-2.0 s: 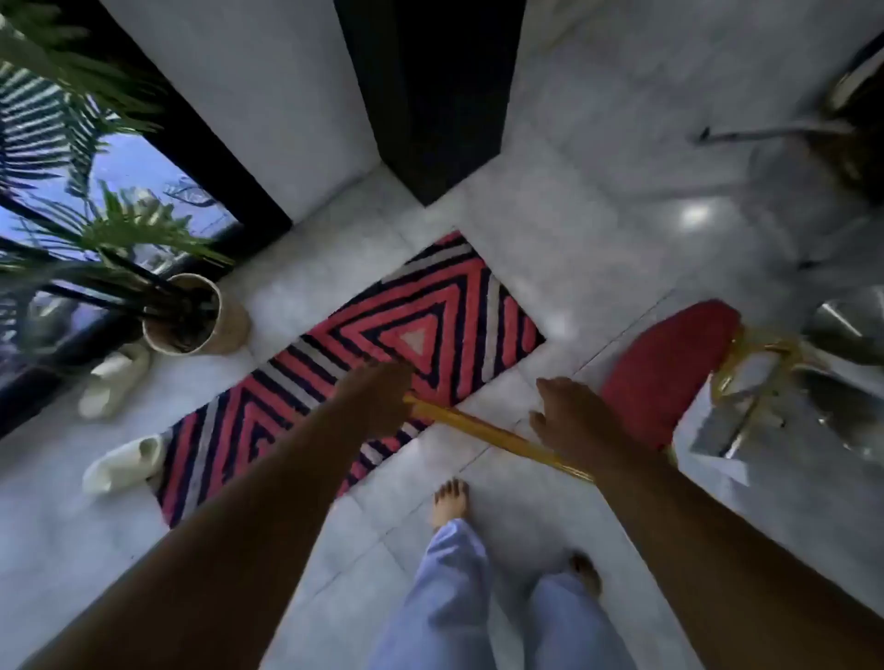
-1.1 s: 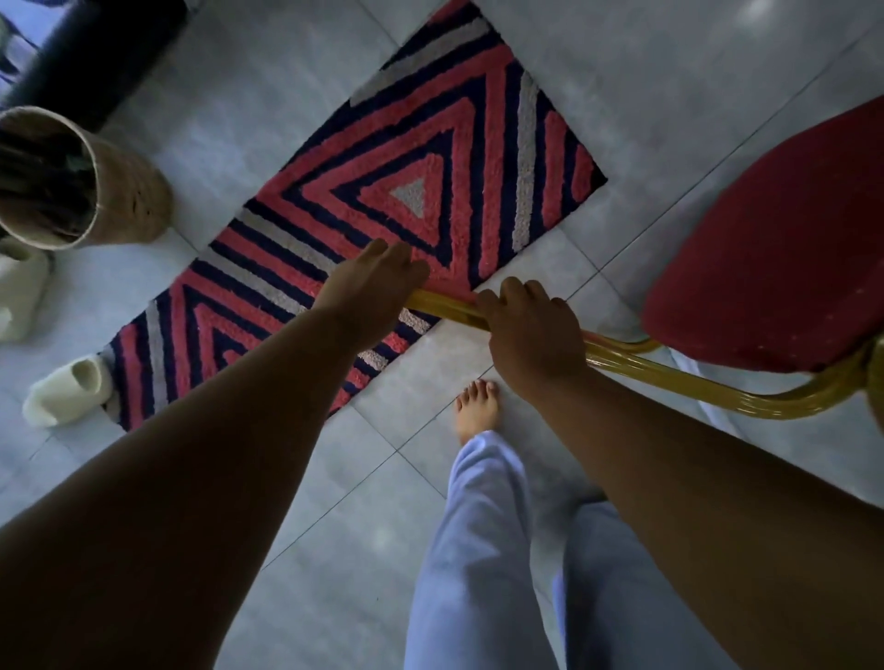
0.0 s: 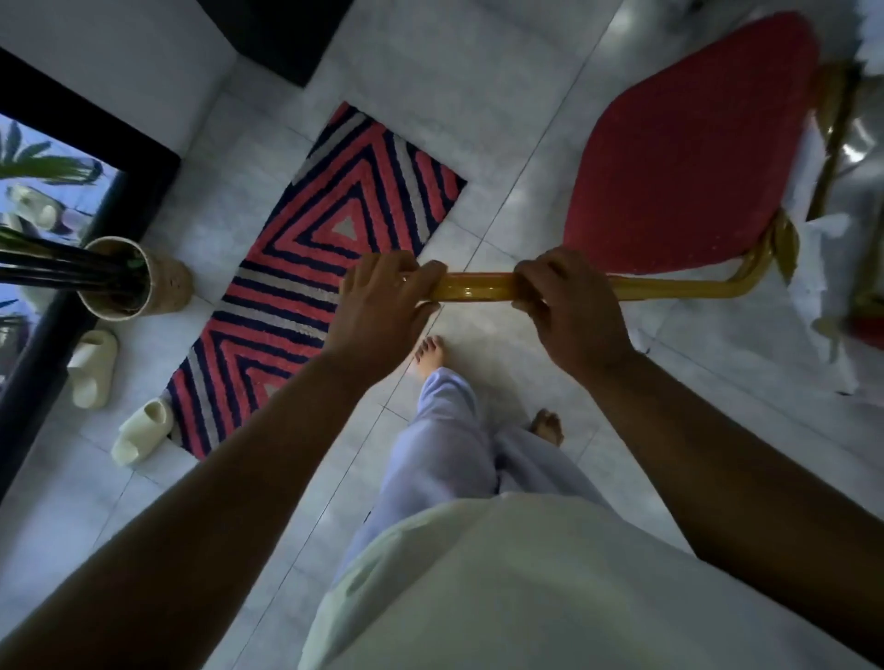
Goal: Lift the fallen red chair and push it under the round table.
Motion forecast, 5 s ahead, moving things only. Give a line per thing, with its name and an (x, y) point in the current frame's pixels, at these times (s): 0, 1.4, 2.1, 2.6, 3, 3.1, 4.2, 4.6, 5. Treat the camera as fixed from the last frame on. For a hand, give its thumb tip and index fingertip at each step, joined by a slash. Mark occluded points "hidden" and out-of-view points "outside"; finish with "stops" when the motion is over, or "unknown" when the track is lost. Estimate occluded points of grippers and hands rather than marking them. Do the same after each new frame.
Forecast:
red chair with gold frame and white-wrapped legs: (670, 207) outside outside outside outside outside outside outside outside
left hand: (435, 308)/(433, 271) outside outside outside outside outside outside outside outside
right hand: (517, 299)/(523, 278) outside outside outside outside outside outside outside outside

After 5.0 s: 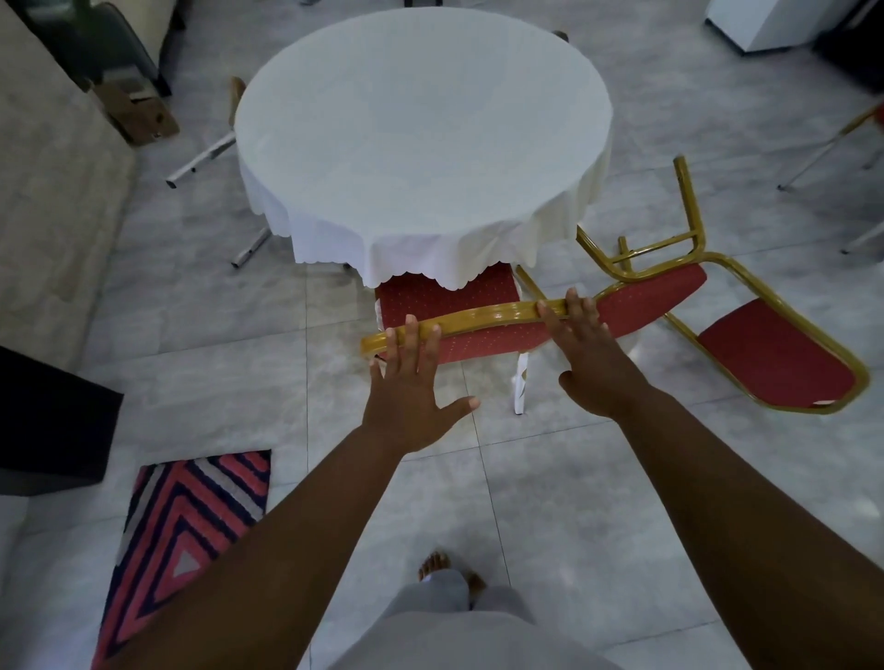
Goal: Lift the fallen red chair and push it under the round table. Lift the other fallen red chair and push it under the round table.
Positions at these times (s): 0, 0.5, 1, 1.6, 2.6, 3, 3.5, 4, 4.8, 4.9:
red chair with gold frame and white-wrapped legs: (463, 321) (431, 322) stops
left hand: (478, 399)/(431, 325) (605, 350)/(575, 283) outside/(877, 315) outside outside outside outside outside outside outside
right hand: (568, 370)/(545, 301) (658, 349)/(704, 290) outside outside outside outside outside outside outside outside

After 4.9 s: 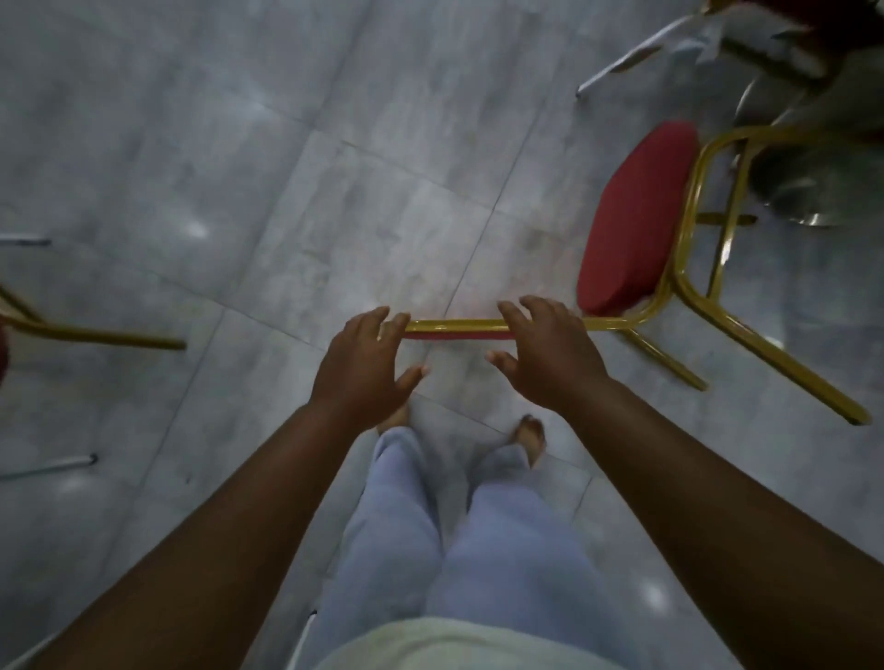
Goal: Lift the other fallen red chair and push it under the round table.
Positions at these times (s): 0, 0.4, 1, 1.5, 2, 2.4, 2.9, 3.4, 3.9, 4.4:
red chair with gold frame: (628, 242) (617, 268) (607, 275) (631, 275) (735, 270) (825, 295) outside outside outside outside
left hand: (425, 367)/(403, 312) (413, 342)/(407, 309) (412, 335)/(414, 317) (441, 341)/(444, 321) (515, 355)/(516, 327) (812, 483)/(825, 435) outside outside outside outside
right hand: (488, 352)/(504, 302) (449, 343)/(455, 314) (442, 329)/(429, 314) (469, 338)/(463, 319) (627, 376)/(629, 353) outside outside outside outside outside

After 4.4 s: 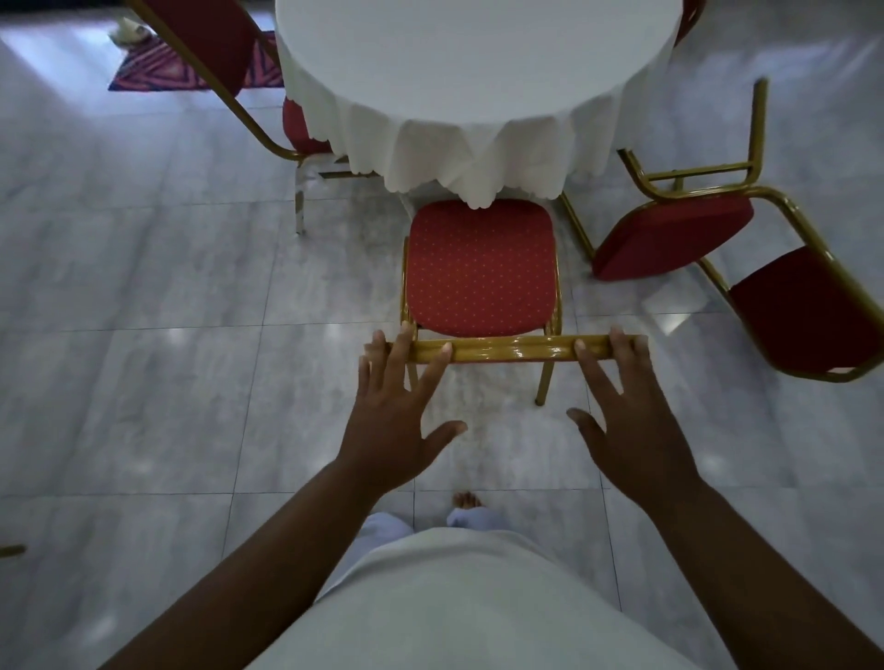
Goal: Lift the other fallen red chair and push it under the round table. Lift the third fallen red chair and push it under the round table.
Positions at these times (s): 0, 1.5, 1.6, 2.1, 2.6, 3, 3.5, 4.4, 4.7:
red chair with gold frame: (482, 290) (490, 243) (490, 239) (491, 239) (472, 244) stops
left hand: (465, 420)/(442, 344) (481, 284)/(455, 204) (479, 278)/(453, 199) (475, 275)/(450, 194) (584, 270)/(570, 190) outside outside outside outside
right hand: (573, 412)/(586, 343) (569, 290)/(575, 200) (569, 283)/(573, 193) (569, 277)/(569, 187) (624, 268)/(675, 206) outside outside outside outside

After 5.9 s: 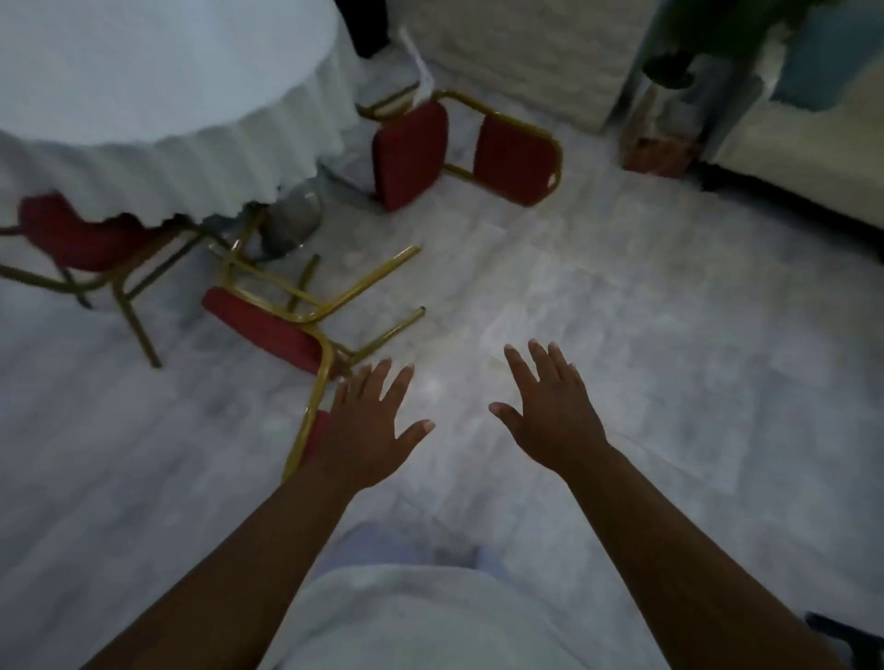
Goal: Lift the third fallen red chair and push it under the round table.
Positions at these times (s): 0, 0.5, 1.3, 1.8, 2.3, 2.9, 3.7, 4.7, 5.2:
red chair with gold frame: (283, 338) (283, 338) (283, 338) (306, 359) (301, 357) (286, 309) (316, 221) (416, 133) (427, 127)
left hand: (429, 419)/(406, 367) (254, 422)/(218, 405) (283, 498)/(252, 500) (281, 533)/(265, 529) (280, 520)/(267, 517) (267, 491)/(245, 487) (335, 261)/(314, 252) (441, 158)/(420, 156) (459, 145)/(443, 134)
right hand: (492, 398)/(514, 342) (303, 374)/(291, 324) (285, 461)/(260, 443) (289, 506)/(271, 506) (286, 499)/(272, 499) (280, 428)/(265, 425) (344, 237)/(333, 232) (495, 75)/(475, 62) (512, 68)/(496, 69)

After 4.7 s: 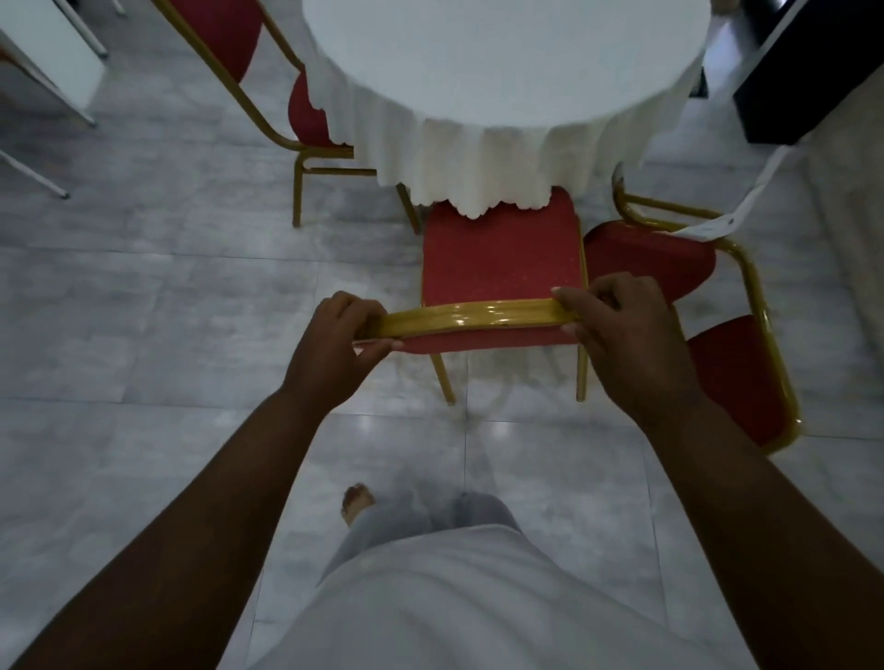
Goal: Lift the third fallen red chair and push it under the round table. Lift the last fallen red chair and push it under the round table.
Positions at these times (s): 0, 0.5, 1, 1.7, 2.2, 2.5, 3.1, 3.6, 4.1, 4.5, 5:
red chair with gold frame: (500, 276) (518, 284) (506, 287) (514, 276) (516, 257) (511, 247) (509, 224) (508, 218) (469, 235) stops
left hand: (398, 343)/(383, 318) (444, 349)/(438, 321) (462, 353)/(454, 320) (507, 388)/(461, 302) (504, 326)/(467, 243) (498, 302)/(464, 219) (490, 271)/(465, 187) (493, 259)/(470, 180) (679, 310)/(673, 236) outside outside
right hand: (573, 327)/(562, 288) (620, 340)/(620, 315) (632, 362)/(630, 323) (581, 393)/(618, 311) (584, 334)/(610, 247) (584, 310)/(602, 221) (587, 277)/(595, 189) (578, 256)/(601, 177) (732, 333)/(813, 291) outside outside

